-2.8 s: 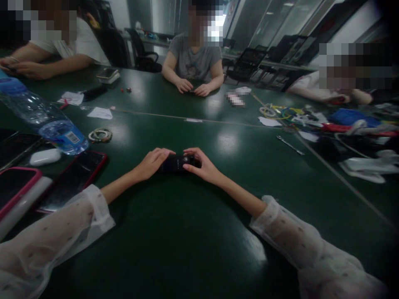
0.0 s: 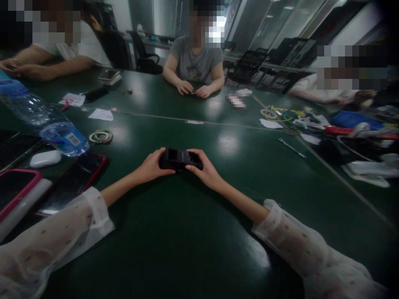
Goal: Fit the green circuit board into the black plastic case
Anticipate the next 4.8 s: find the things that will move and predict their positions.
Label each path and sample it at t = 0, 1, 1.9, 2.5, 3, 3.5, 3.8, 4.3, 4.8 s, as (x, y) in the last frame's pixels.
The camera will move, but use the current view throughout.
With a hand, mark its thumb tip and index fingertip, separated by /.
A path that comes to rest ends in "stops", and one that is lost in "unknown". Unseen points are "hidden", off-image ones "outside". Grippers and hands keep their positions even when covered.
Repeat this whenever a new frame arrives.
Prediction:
black plastic case: (181, 159) (202, 144) (186, 155) (180, 160) (177, 160) (178, 164) (176, 173) (173, 189) (171, 205)
left hand: (175, 172)/(174, 151) (170, 164)/(169, 144) (175, 170)/(172, 146) (175, 169)/(172, 143) (174, 170)/(173, 146) (173, 176)/(175, 151) (170, 184)/(173, 160) (166, 204)/(169, 177) (163, 223)/(167, 189)
right hand: (188, 166)/(188, 152) (209, 148)/(210, 143) (190, 163)/(192, 148) (185, 170)/(187, 152) (184, 172)/(185, 154) (184, 176)/(185, 158) (183, 186)/(184, 166) (178, 205)/(181, 183) (178, 222)/(181, 197)

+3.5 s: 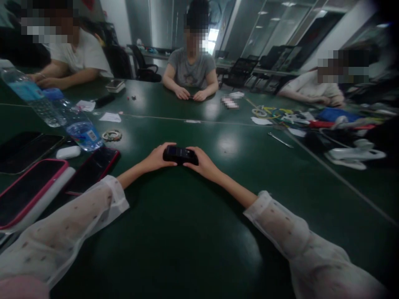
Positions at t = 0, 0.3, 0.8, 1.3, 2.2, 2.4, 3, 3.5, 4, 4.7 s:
black plastic case: (180, 154) (179, 161) (177, 174) (176, 185) (218, 155) (219, 155) (218, 155) (206, 157) (180, 180) (175, 182)
left hand: (177, 165)/(177, 144) (174, 171)/(176, 152) (172, 187)/(172, 166) (169, 200)/(172, 174) (169, 193)/(170, 170) (162, 175)/(166, 161) (157, 172)/(158, 161) (156, 172)/(158, 161) unknown
right hand: (186, 164)/(186, 149) (185, 172)/(186, 155) (182, 187)/(183, 168) (182, 199)/(184, 179) (217, 161)/(227, 152) (221, 157)/(232, 149) (218, 161)/(230, 151) (208, 166)/(216, 153) (185, 192)/(188, 172) (183, 193)/(184, 175)

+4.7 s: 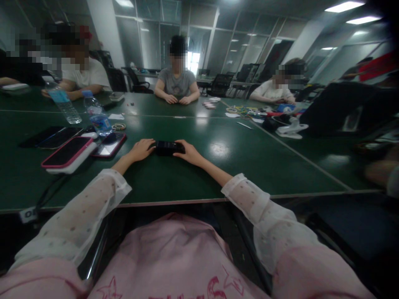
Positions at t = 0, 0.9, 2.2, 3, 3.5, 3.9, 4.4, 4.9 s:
black plastic case: (169, 148) (171, 146) (194, 136) (194, 137) (185, 133) (177, 140) (176, 141) (174, 143)
left hand: (155, 148)/(156, 142) (155, 147)/(156, 142) (155, 147)/(156, 142) (155, 141)/(157, 135) (161, 155)/(162, 143) (156, 152)/(162, 143) (156, 147)/(158, 140) (157, 149)/(160, 142)
right hand: (175, 155)/(175, 143) (176, 153)/(177, 141) (195, 141)/(201, 134) (194, 141)/(201, 134) (186, 139)/(191, 131) (180, 146)/(182, 135) (180, 148)/(181, 135) (178, 150)/(179, 137)

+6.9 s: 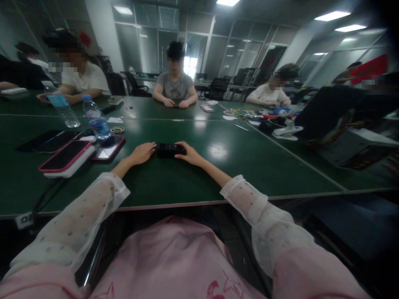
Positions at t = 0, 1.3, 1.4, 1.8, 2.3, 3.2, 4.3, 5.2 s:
black plastic case: (171, 150) (170, 150) (170, 150) (170, 150) (170, 150) (194, 137) stops
right hand: (176, 156)/(175, 145) (175, 158)/(173, 144) (175, 158)/(174, 143) (175, 157)/(174, 143) (176, 156)/(175, 145) (195, 142)/(201, 136) (194, 141)/(201, 137) (193, 142)/(198, 137)

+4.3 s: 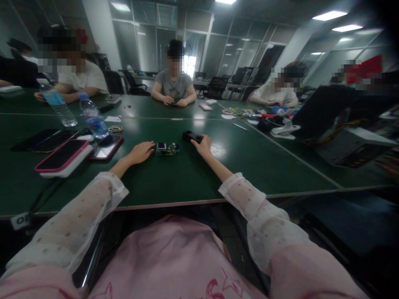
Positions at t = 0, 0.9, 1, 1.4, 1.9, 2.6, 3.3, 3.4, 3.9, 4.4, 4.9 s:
black plastic case: (193, 138) (191, 138) (190, 136) (178, 138) (168, 149) stops
right hand: (193, 140)/(200, 136) (192, 141)/(197, 136) (191, 141)/(196, 134) (182, 141)/(185, 133) (175, 154)/(174, 144) stops

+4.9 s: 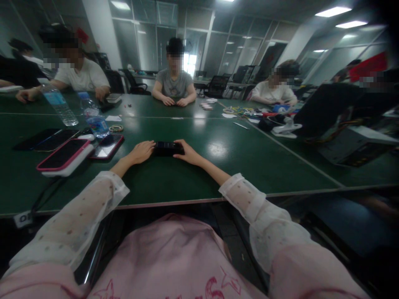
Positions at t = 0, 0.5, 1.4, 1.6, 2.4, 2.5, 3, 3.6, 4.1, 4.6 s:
black plastic case: (169, 149) (169, 149) (169, 149) (169, 149) (171, 145) (176, 139) (192, 133) (190, 138) stops
left hand: (154, 148)/(156, 144) (154, 149)/(156, 145) (154, 151)/(158, 145) (154, 151)/(158, 145) (156, 151)/(158, 146) (156, 151)/(159, 145) (156, 151)/(159, 145) (156, 151)/(158, 145) (135, 133)/(144, 132) (140, 137)/(144, 135)
right hand: (175, 156)/(174, 143) (175, 156)/(174, 142) (175, 156)/(174, 142) (175, 156)/(174, 142) (176, 151)/(178, 139) (179, 147)/(182, 135) (193, 140)/(199, 130) (190, 143)/(197, 134) (192, 138)/(198, 132) (191, 142)/(196, 134)

